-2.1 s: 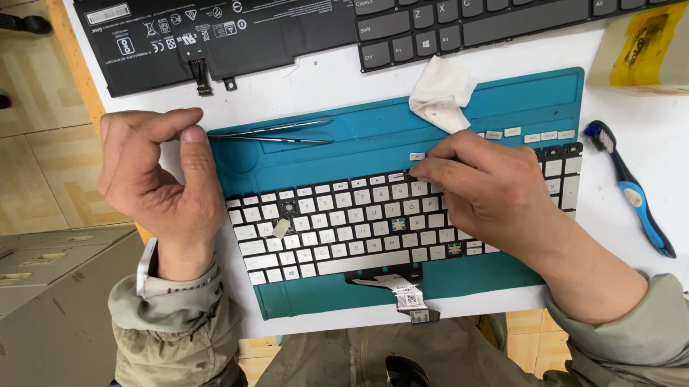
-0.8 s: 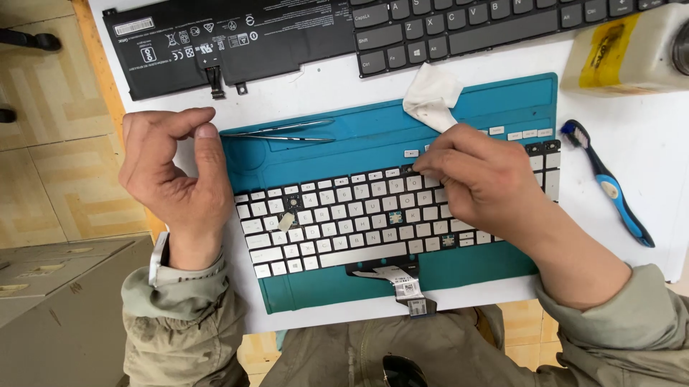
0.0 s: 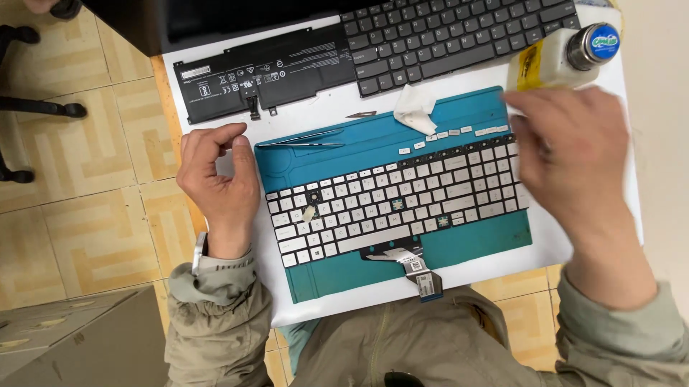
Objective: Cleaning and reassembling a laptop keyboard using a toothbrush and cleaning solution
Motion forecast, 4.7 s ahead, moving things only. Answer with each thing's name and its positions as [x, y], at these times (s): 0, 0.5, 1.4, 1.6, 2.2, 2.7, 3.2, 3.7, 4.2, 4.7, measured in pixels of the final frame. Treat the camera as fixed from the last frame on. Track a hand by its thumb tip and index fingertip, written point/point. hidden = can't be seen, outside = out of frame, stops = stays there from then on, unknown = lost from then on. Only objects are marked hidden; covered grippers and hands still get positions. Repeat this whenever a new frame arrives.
blue and white toothbrush: [558, 160] [561, 162] [450, 150] [446, 153] [433, 156] [443, 156] [530, 142] [584, 162] [588, 137] [577, 140]
left hand: [235, 136]/[244, 129] [236, 138]/[244, 130] [242, 132]/[249, 128] [242, 134]/[248, 128] [241, 133]/[249, 126] [238, 133]/[245, 126] [239, 132]/[245, 128] [278, 148]/[272, 124] [390, 154]/[381, 156] [385, 143]/[384, 161]
right hand: [520, 113]/[508, 99] [562, 171]/[576, 158] [479, 151]/[474, 160] [468, 155]/[469, 166] [454, 156]/[451, 163] [465, 155]/[468, 164] [542, 151]/[550, 143] [589, 170]/[601, 163] [584, 142]/[596, 140] [575, 142]/[583, 144]

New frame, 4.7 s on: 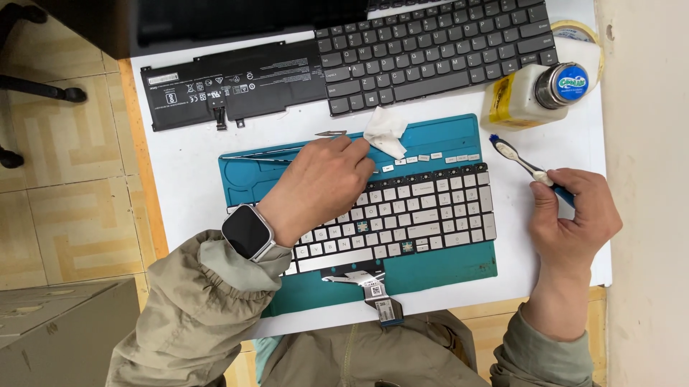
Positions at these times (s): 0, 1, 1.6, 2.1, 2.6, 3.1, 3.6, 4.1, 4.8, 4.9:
blue and white toothbrush: [541, 176] [425, 192] [416, 193] [413, 195] [411, 189] [416, 174] [498, 149] [496, 149] [508, 163] [491, 157]
small silver keycap: [362, 177] [343, 186] hidden hidden [342, 182] [342, 179] stops
left hand: [353, 163]/[350, 181] [332, 189]/[333, 204] [338, 186]/[342, 200] [336, 189]/[339, 202] [333, 183]/[334, 198] [332, 180]/[332, 197] [329, 176]/[328, 193] [328, 180]/[326, 195] [334, 179]/[330, 195] [334, 179]/[330, 193]
right hand: [543, 177]/[551, 179] [437, 203]/[437, 188] [431, 200]/[434, 191] [425, 203]/[427, 190] [422, 200]/[427, 187] [436, 177]/[428, 182] [510, 157]/[512, 154] [508, 155]/[508, 155] [527, 170]/[522, 173] [507, 164]/[504, 162]

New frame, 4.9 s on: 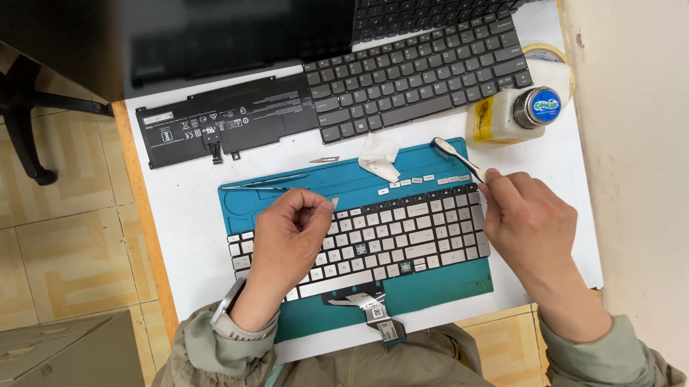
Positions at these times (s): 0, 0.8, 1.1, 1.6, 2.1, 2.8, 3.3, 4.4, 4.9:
blue and white toothbrush: [479, 173] [442, 206] [370, 211] [379, 201] [410, 205] [397, 210] [391, 220] [386, 205] [388, 200]
small silver keycap: [334, 201] [329, 227] [345, 234] [350, 235] [324, 220] [330, 222] [328, 221] [321, 210] [320, 211]
left hand: [331, 204]/[328, 218] [323, 234]/[323, 240] [339, 240]/[344, 242] [350, 242]/[355, 227] [322, 221]/[324, 216] [324, 218]/[329, 214] [327, 219]/[329, 216] [323, 211]/[325, 205] [320, 212]/[323, 205]
right hand: [494, 179]/[491, 177] [419, 220]/[423, 204] [349, 227]/[349, 235] [358, 229]/[362, 237] [417, 209]/[411, 198] [403, 208]/[402, 198] [394, 219]/[393, 208] [385, 207]/[390, 193] [390, 203]/[394, 192]

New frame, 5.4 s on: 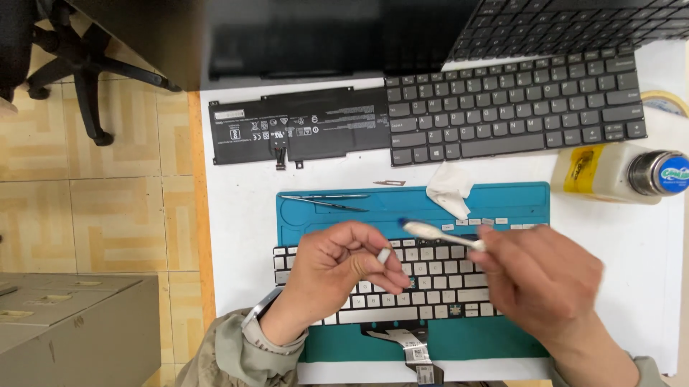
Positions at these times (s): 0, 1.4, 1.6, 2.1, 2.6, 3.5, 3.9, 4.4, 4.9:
blue and white toothbrush: [475, 244] [453, 258] [489, 232] [460, 247] [470, 232] [463, 247] [470, 243] [452, 253] [457, 251]
small silver keycap: [383, 256] [378, 252] [380, 248] [379, 232] [380, 241] stops
left hand: [384, 254]/[388, 250] [380, 251]/[385, 244] [378, 249]/[385, 243] [379, 242]/[384, 216] [378, 248]/[375, 220] [363, 229]/[381, 241] [371, 243]/[385, 224] [377, 246]/[389, 228] [382, 251]/[380, 210]
right hand: [479, 250]/[482, 231] [454, 264]/[458, 248] [495, 238]/[498, 218] [460, 256]/[467, 238] [473, 236]/[480, 227] [464, 259]/[466, 236] [473, 253]/[473, 232] [456, 260]/[460, 245] [459, 255]/[462, 241]

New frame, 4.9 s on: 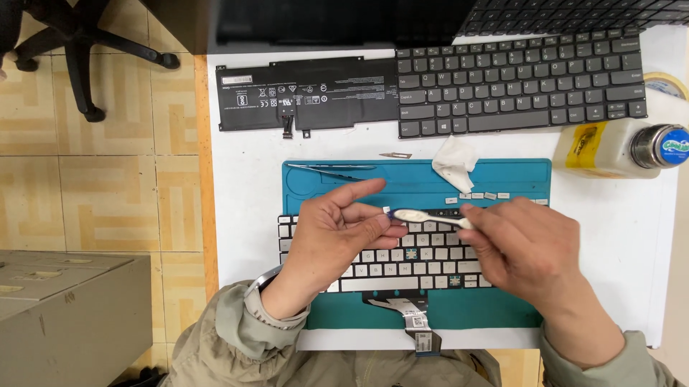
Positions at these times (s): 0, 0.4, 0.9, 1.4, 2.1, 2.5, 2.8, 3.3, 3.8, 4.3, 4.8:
blue and white toothbrush: [462, 223] [466, 198] [485, 215] [484, 137] [437, 188] [479, 199] [455, 212] [457, 217] [472, 220] [485, 209] [461, 226]
small silver keycap: [386, 211] [385, 213] [397, 248] [389, 250] [375, 246] [388, 216] [387, 218] [387, 217] [392, 219] [395, 219] [388, 222]
left hand: [389, 220]/[387, 183] [388, 220]/[386, 190] [398, 258]/[410, 203] [391, 265]/[415, 206] [381, 258]/[405, 218] [388, 228]/[397, 204] [386, 222]/[393, 199] [388, 221]/[396, 203] [390, 225]/[399, 208] stops
right hand: [464, 226]/[467, 213] [466, 199]/[476, 189] [441, 230]/[456, 197] [465, 125]/[477, 177] [398, 179]/[398, 210] [489, 201]/[488, 194] [458, 218]/[465, 215] [468, 219]/[470, 221] [479, 221]/[484, 220] [491, 215]/[492, 206] [468, 223]/[470, 221]

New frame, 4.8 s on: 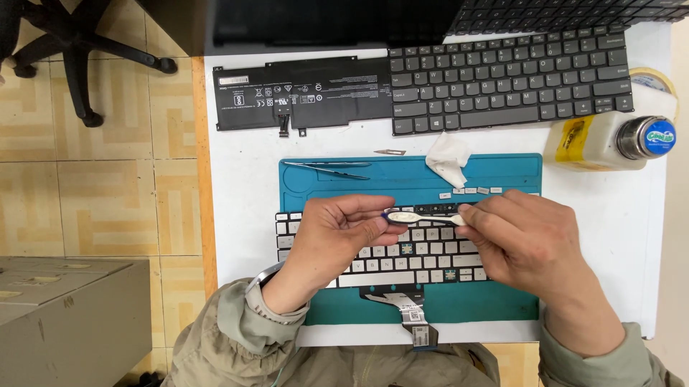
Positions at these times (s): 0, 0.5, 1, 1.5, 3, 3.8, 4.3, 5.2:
blue and white toothbrush: [455, 219] [464, 221] [483, 210] [459, 220] [476, 225] [480, 233] outside outside
small silver keycap: [384, 217] [388, 214] [387, 216] [386, 217] [388, 221] [385, 218] [370, 215] [361, 209]
bottle flip lid with blue sticker: [659, 137] [659, 137] [659, 137] [659, 137] [659, 137] [659, 137] [659, 137] [633, 99]
left hand: [388, 223]/[395, 202] [389, 222]/[396, 205] [384, 215]/[392, 216] [381, 218]/[390, 208] [387, 216]/[394, 215] [383, 214]/[390, 212] [369, 211]/[377, 212] [361, 208]/[368, 206]
right hand: [462, 216]/[465, 215] [472, 217]/[476, 220] [491, 216]/[492, 212] [468, 228]/[467, 219] [485, 224]/[485, 219] [490, 231]/[490, 229] [672, 178]/outside [688, 126]/[667, 77]

